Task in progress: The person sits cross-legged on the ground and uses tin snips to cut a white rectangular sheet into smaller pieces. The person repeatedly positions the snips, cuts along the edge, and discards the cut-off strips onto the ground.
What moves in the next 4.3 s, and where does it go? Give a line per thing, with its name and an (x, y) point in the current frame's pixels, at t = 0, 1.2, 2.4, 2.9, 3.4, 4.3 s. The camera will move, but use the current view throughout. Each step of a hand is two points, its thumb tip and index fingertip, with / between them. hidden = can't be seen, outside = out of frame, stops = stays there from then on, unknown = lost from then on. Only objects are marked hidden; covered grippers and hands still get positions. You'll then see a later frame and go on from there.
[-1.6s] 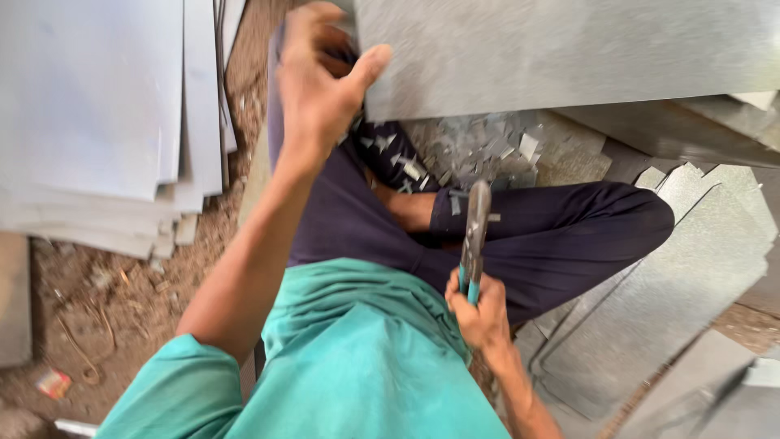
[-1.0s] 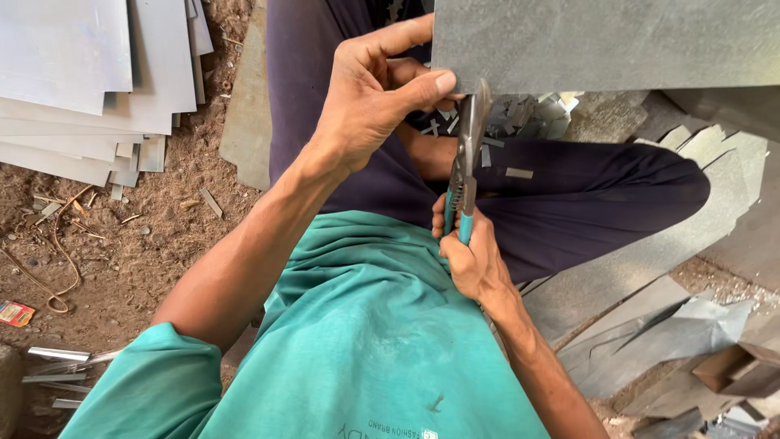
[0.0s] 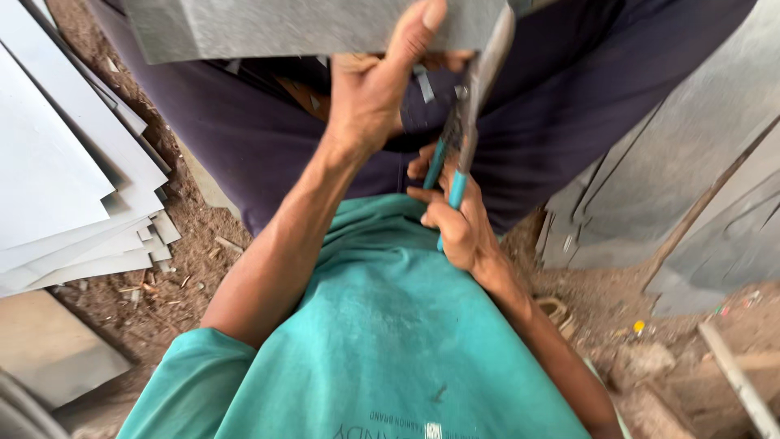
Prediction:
tin snips with teal handles: (467, 122) (482, 137) (376, 119) (405, 100) (509, 167) (415, 139)
grey galvanized metal sheet: (311, 24) (354, 30) outside outside outside outside
left hand: (431, 24)/(450, 7) (461, 23)/(468, 24) (282, 104)/(218, 28) (285, 107)/(242, 34) (403, 113)/(396, 101) (278, 50)/(279, 33)
right hand: (431, 217)/(418, 158) (432, 213)/(421, 177) (420, 210)/(391, 171) (456, 174)/(452, 163) (517, 240)/(503, 222) (449, 234)/(426, 202)

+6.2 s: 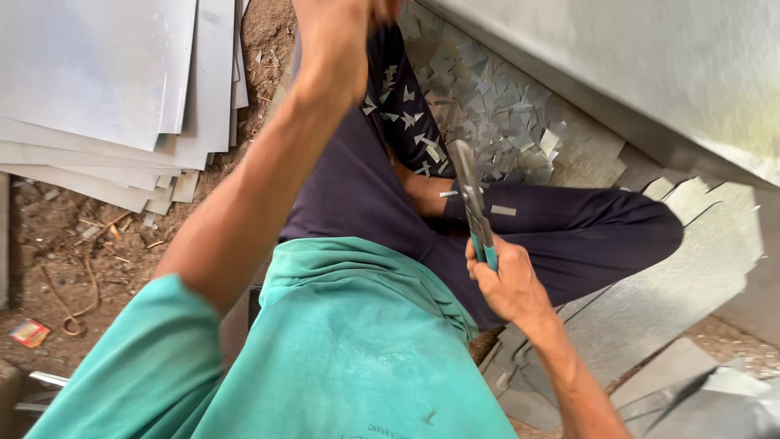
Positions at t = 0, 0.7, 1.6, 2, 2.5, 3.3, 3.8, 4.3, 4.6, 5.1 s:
tin snips with teal handles: (473, 205) (487, 145) (523, 257) (491, 227) (481, 178) (517, 239) (512, 222) (484, 241) (475, 187) (481, 178)
grey galvanized metal sheet: (658, 61) (604, 80) (562, 100) (553, 129) (573, 145) (460, 111) (421, 86) (479, 124) (512, 121) (515, 123)
left hand: outside (410, 80)/(377, 68) (491, 73)/(465, 102) (482, 95)/(485, 102) (456, 103)/(459, 105) (544, 152)/(540, 156) (551, 159)/(542, 170) (462, 90)/(458, 88) (460, 128)/(459, 97) (457, 127)/(453, 107)
right hand: (477, 264)/(473, 259) (519, 218)/(499, 192) (509, 305)/(503, 302) (484, 289)/(472, 269) (480, 247)/(473, 233) (463, 281)/(459, 254) (464, 268)/(456, 253) (471, 305)/(456, 264) (478, 261)/(460, 221) (486, 245)/(476, 231)

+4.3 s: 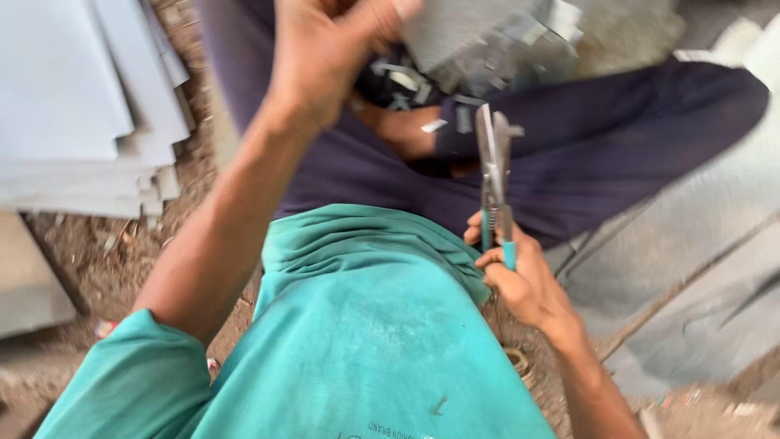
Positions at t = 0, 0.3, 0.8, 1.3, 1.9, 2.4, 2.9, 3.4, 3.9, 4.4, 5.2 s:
tin snips with teal handles: (495, 183) (471, 120) (475, 107) (526, 177) (529, 145) (514, 153) (527, 159) (490, 209) (538, 151) (499, 132) (421, 104)
grey galvanized metal sheet: (469, 22) (507, 1) (509, 3) outside outside outside outside (664, 153) (704, 176) stops
left hand: (405, 3)/outside (420, 59)/(409, 12) (415, 59)/(404, 29) (440, 64)/(431, 36) (603, 73)/(591, 77) (589, 57)/(567, 52) (524, 96)/(500, 80) (617, 198)/(593, 184) outside outside outside
right hand: (489, 262)/(468, 215) (487, 215)/(462, 165) (494, 194)/(482, 175) (505, 240)/(497, 235) (467, 215)/(467, 170) (500, 224)/(502, 197) (500, 227)/(490, 221) (481, 225)/(478, 221) (504, 213)/(496, 209) (473, 204)/(461, 195) (412, 191)/(399, 163)

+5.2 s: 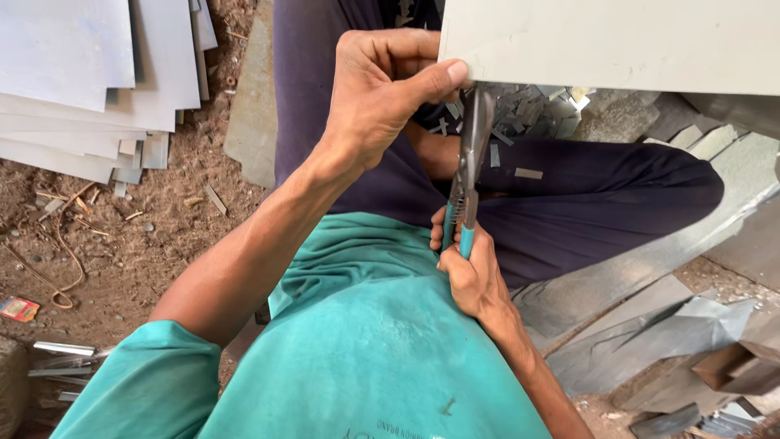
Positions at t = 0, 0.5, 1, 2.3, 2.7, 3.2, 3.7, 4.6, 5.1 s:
tin snips with teal handles: (467, 171) (476, 156) (517, 179) (519, 211) (531, 188) (528, 186) (499, 199) (528, 198) (507, 212)
white rectangular metal sheet: (609, 43) (615, 62) (478, 51) (493, 71) (532, 79) (526, 94) (496, 65) (543, 65) (568, 90)
left hand: (456, 62)/(461, 46) (467, 35)/(452, 54) (517, 82)/(515, 96) (519, 96)/(503, 95) (556, 108)/(550, 111) (577, 125)/(569, 130) (426, 45)/(419, 46) (496, 126)/(502, 106) (509, 137)/(509, 119)
right hand: (446, 248)/(433, 216) (455, 228)/(448, 225) (471, 253)/(461, 207) (485, 268)/(478, 262) (473, 248)/(469, 211) (477, 231)/(471, 214) (498, 270)/(480, 228) (518, 267)/(507, 243) (505, 279)/(492, 253)

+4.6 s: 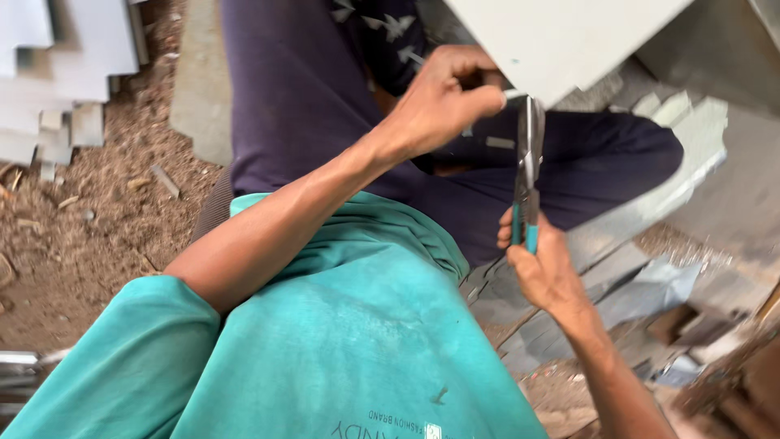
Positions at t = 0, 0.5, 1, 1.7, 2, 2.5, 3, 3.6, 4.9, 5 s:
tin snips with teal handles: (526, 180) (504, 195) (491, 175) (472, 159) (499, 194) (499, 144) (492, 93) (524, 177) (520, 133) (528, 162)
white rectangular metal sheet: (561, 37) (568, 62) (639, 70) (644, 73) outside outside outside outside (627, 73) (627, 79)
left hand: (502, 103)/(509, 83) (515, 115)/(514, 97) (472, 4)/outside outside (712, 68)/(677, 44) outside (422, 24)/(389, 9) outside unknown
right hand: (516, 249)/(504, 226) (501, 262)/(488, 236) (485, 251)/(470, 215) (485, 234)/(479, 228) (484, 237)/(481, 238) (508, 219)/(495, 196) (524, 168)/(507, 148) (520, 233)/(513, 231) (518, 203)/(510, 205) (526, 229)/(510, 212)

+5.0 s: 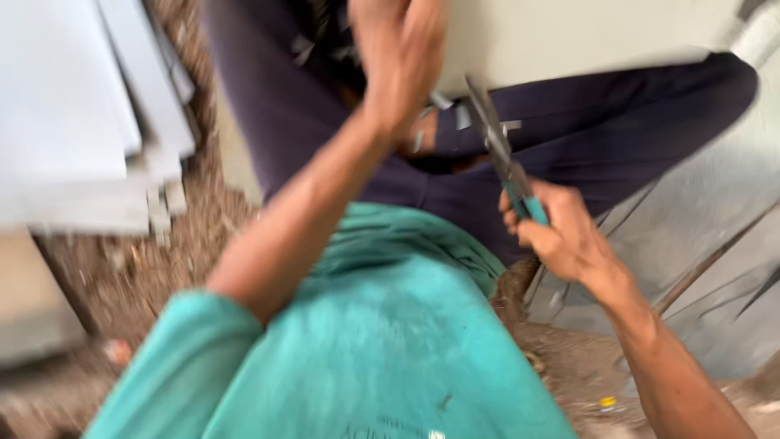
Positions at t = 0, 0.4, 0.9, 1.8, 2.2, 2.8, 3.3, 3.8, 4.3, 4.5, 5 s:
tin snips with teal handles: (502, 152) (528, 161) (509, 181) (458, 119) (465, 123) (507, 154) (522, 152) (504, 179) (490, 204) (487, 156) (486, 165)
white rectangular metal sheet: (579, 37) (394, 18) (544, 58) (457, 1) (450, 5) outside outside outside (602, 48) (711, 187) outside
left hand: outside (564, 55)/(567, 59) (527, 54)/(528, 58) (409, 90)/(384, 17) (382, 68)/(358, 33) (563, 81)/(559, 76) (574, 74)/(571, 69) (521, 93)/(518, 86) (569, 157)/(561, 129) (645, 215)/(645, 203) (735, 94)/(754, 72)
right hand: (515, 222)/(500, 208) (487, 231)/(479, 204) (482, 251)/(467, 235) (486, 207)/(458, 171) (498, 205)/(495, 198) (461, 216)/(458, 167) (473, 204)/(469, 200) (491, 232)/(485, 227) (487, 227)/(483, 225) (478, 222)/(488, 213) (475, 225)/(469, 222)

